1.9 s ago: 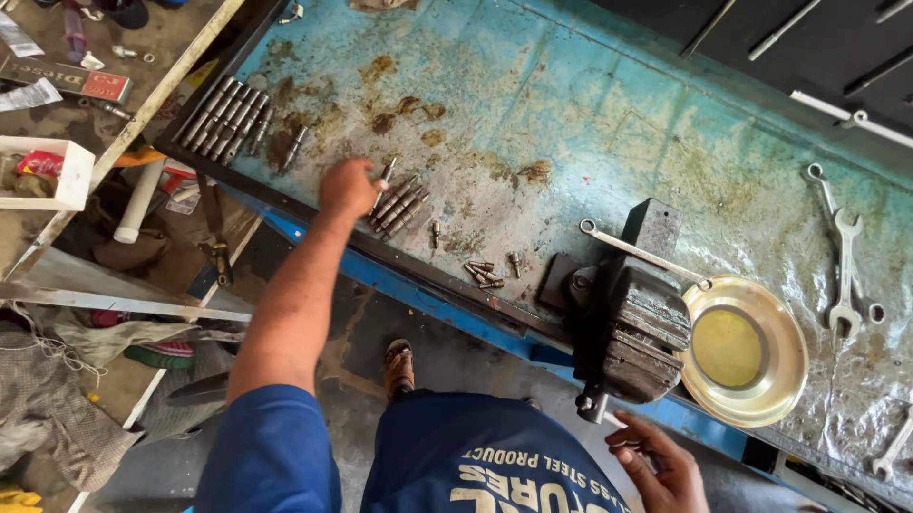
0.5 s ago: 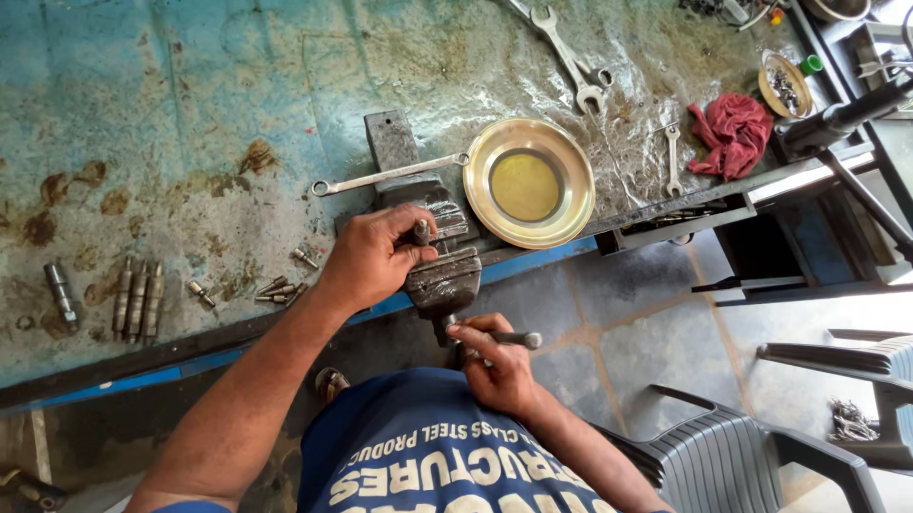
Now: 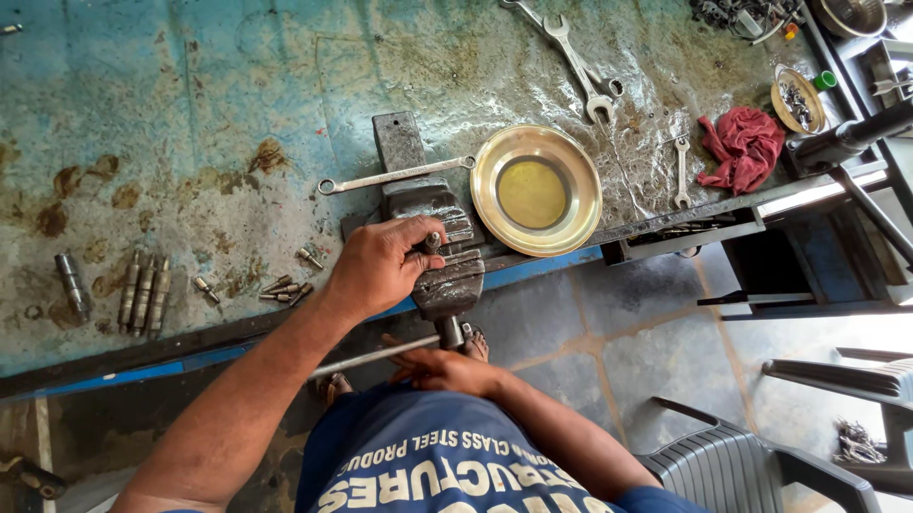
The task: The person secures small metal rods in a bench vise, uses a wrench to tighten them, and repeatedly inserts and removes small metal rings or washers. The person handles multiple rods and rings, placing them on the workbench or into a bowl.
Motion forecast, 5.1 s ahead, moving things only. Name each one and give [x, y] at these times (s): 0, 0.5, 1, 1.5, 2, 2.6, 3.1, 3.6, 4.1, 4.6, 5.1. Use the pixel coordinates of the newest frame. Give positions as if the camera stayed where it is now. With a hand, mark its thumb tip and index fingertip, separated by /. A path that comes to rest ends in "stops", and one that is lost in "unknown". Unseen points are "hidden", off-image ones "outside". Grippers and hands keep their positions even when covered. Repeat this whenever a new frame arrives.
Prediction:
long double-ended ring wrench: [397, 174] [397, 174] [388, 197] [447, 240] [457, 265] [452, 244] [443, 244] [429, 228] [378, 213] [385, 310] [384, 220]
steel vise handle: [375, 356] [475, 322] [441, 329] [424, 323] stops
cylindrical steel injector rod: [432, 244] [375, 260] stops
left hand: [443, 262]/[441, 229] [370, 261]/[363, 253] [324, 198]/[333, 197] [389, 216]/[401, 217] [410, 242]/[421, 233] [395, 207]/[412, 214] [379, 199]/[399, 205] [372, 210]/[388, 213] [375, 243]/[387, 239] [412, 283]/[412, 271] [395, 268]/[387, 257]
right hand: [420, 387]/[384, 339] [506, 295]/[496, 288] [429, 318]/[428, 312] [496, 236]/[493, 214] [511, 277]/[493, 258] [496, 224]/[494, 206] [465, 220]/[467, 203] [434, 188]/[434, 183] [363, 164]/[354, 153] [371, 362]/[353, 361] [374, 191]/[365, 183]

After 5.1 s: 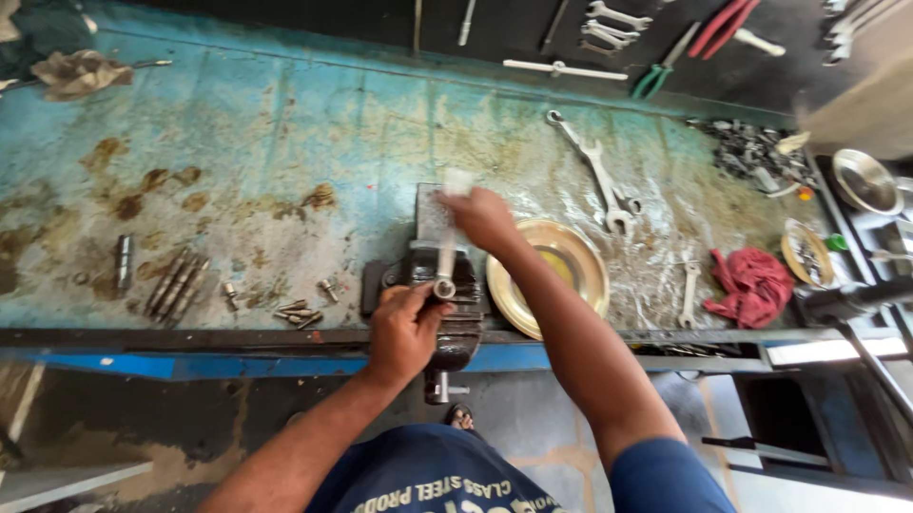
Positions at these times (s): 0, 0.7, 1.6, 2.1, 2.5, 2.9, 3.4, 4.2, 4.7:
long double-ended ring wrench: [448, 239] [473, 240] [497, 307] [491, 333] [490, 264] [423, 246] [402, 256] stops
left hand: [448, 305]/[440, 287] [443, 294]/[443, 271] [431, 290]/[421, 270] [432, 286]/[428, 260] [431, 282]/[420, 260] [432, 279]/[406, 262] [434, 279]/[419, 249] [438, 295]/[410, 255] [436, 295]/[416, 258]
right hand: [442, 204]/[432, 195] [485, 192]/[489, 211] [503, 299]/[489, 293] [499, 320]/[485, 306] [493, 238]/[489, 233] [408, 207]/[411, 204] [416, 203]/[419, 225] [402, 292]/[404, 276] [406, 289]/[411, 275]

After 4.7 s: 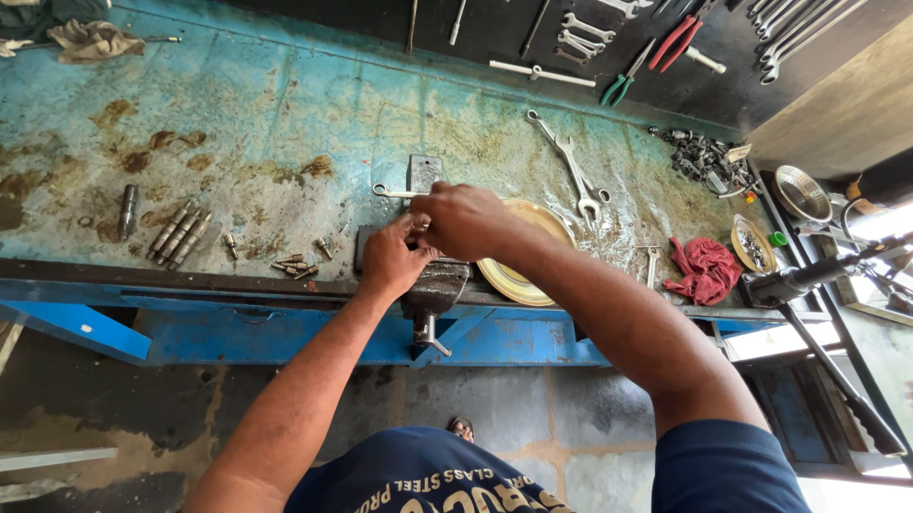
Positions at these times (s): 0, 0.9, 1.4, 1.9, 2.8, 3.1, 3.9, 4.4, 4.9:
small steel nozzle piece: hidden hidden hidden hidden [448, 237] [448, 234] [417, 303] [237, 298] [236, 298]
thin bent wire pick: hidden hidden hidden hidden [469, 277] [469, 277] [423, 339] [436, 325] [449, 312]
left hand: [459, 240]/[441, 207] [453, 235]/[445, 218] [461, 235]/[453, 218] [458, 237]/[446, 221] [460, 229]/[450, 214] [456, 228]/[448, 214] [426, 299]/[424, 283] [256, 281]/[248, 264] [302, 268]/[296, 255]
right hand: [427, 240]/[431, 228] [427, 242]/[423, 231] [426, 233]/[438, 223] [428, 243]/[440, 233] [441, 221]/[442, 214] [452, 224]/[453, 220] [439, 316]/[435, 308] [486, 371]/[481, 357] [464, 298]/[460, 291]

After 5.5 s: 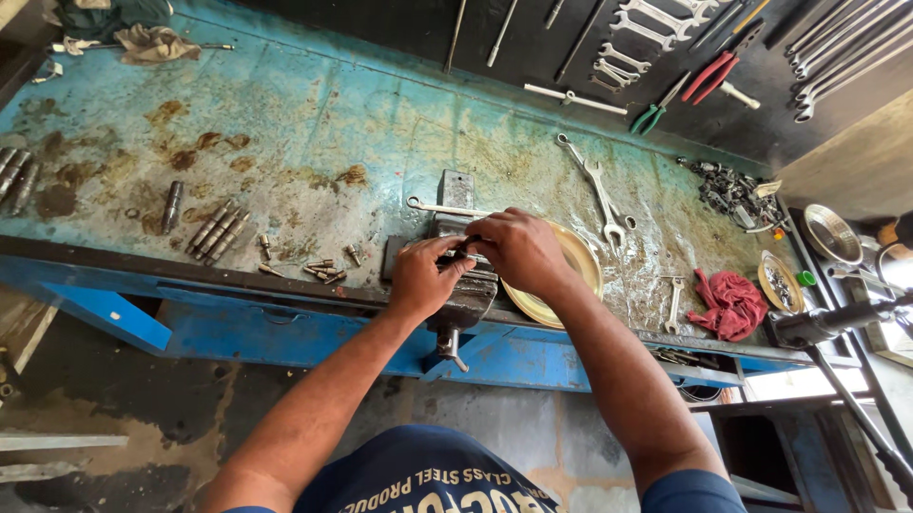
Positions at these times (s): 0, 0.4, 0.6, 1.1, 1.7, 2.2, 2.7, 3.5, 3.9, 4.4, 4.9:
right hand: [473, 247]/[471, 235] [460, 240]/[483, 232] [477, 245]/[468, 229] [458, 238]/[481, 233] [480, 241]/[477, 229] [466, 240]/[462, 234] [463, 239]/[481, 233] [468, 241]/[472, 232] [451, 244]/[468, 234] [470, 252]/[493, 268] [463, 353]/[471, 359]

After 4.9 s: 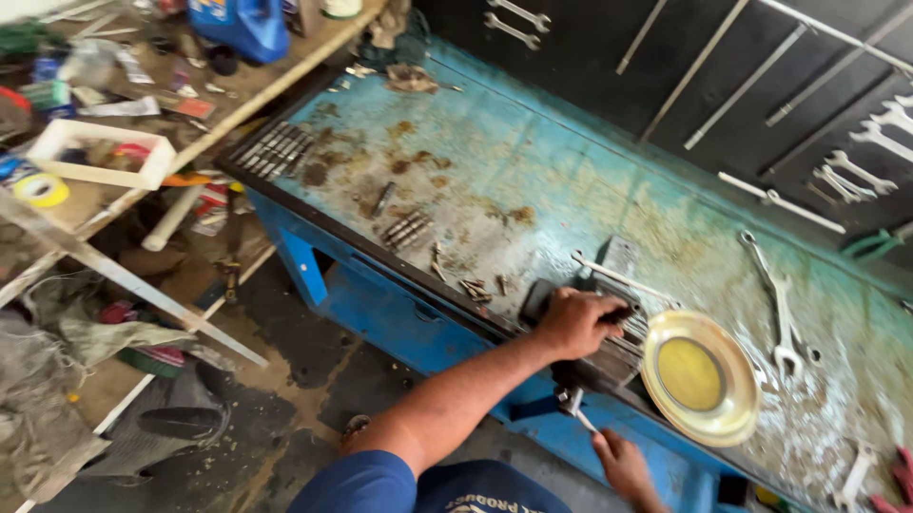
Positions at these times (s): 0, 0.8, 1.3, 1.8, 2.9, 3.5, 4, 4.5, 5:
steel vise handle: [586, 423] [504, 346] [504, 346] [504, 346] [586, 431] [584, 442] [557, 429] [537, 419] [522, 420]
cylindrical steel injector rod: [618, 313] [369, 205] [333, 194] [297, 184] hidden hidden hidden hidden hidden
dark cylindrical steel injector rod: [384, 198] [384, 198] [344, 189] [312, 180] hidden hidden hidden hidden hidden
cylindrical steel injector rod: [402, 224] [402, 224] [402, 224] [402, 226] [570, 313] [569, 337] [561, 338] [557, 336] [550, 347]
left hand: [632, 330]/[633, 304] [387, 206]/[370, 196] [342, 190]/[334, 181] [412, 240]/[403, 231] [572, 318]/[596, 301] [558, 343]/[576, 344] [542, 339]/[573, 302] [572, 349]/[562, 332] [562, 352]/[552, 346]
right hand: [579, 418]/[583, 429] [581, 461]/[589, 438] [571, 467]/[588, 445] [542, 444]/[560, 423] [558, 447]/[583, 443] [557, 449]/[576, 452] [506, 402]/[540, 361] [540, 389]/[522, 395] [540, 369]/[527, 347]

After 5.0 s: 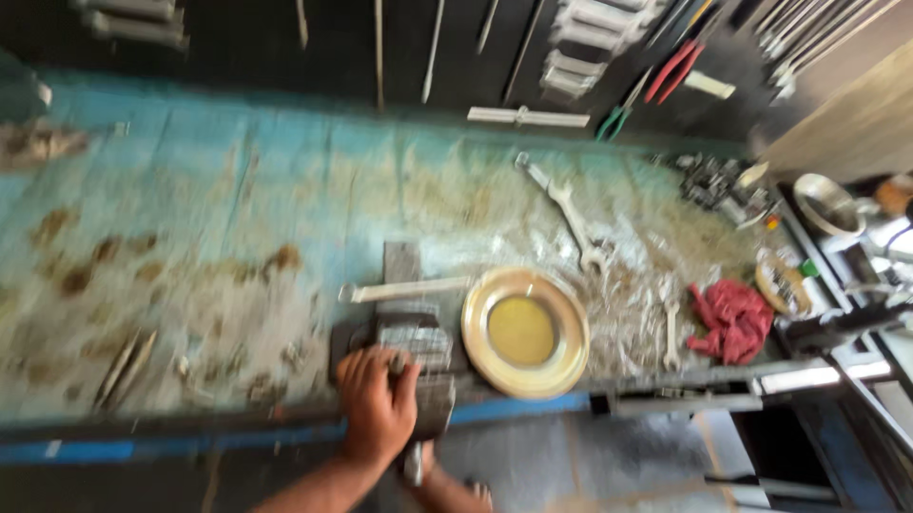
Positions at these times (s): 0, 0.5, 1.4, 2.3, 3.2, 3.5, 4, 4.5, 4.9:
small steel nozzle piece: hidden hidden hidden hidden hidden hidden [397, 349] [417, 384] [419, 413]
thin bent wire pick: hidden hidden hidden hidden hidden hidden hidden [444, 411] [418, 448]
left hand: [416, 363]/[402, 361] [401, 353]/[403, 327] [417, 343]/[381, 294] [424, 347]/[394, 308] [421, 345]/[401, 320] [423, 345]/[404, 322] [420, 345]/[407, 323] [430, 396]/[411, 365] [427, 432]/[416, 414]
right hand: [415, 375]/[388, 360] [470, 385]/[464, 394] [392, 360]/[386, 335] [400, 352]/[408, 331] [397, 341]/[401, 322] [389, 351]/[392, 332] [402, 340]/[393, 338] [427, 360]/[425, 352] [439, 399]/[426, 401]

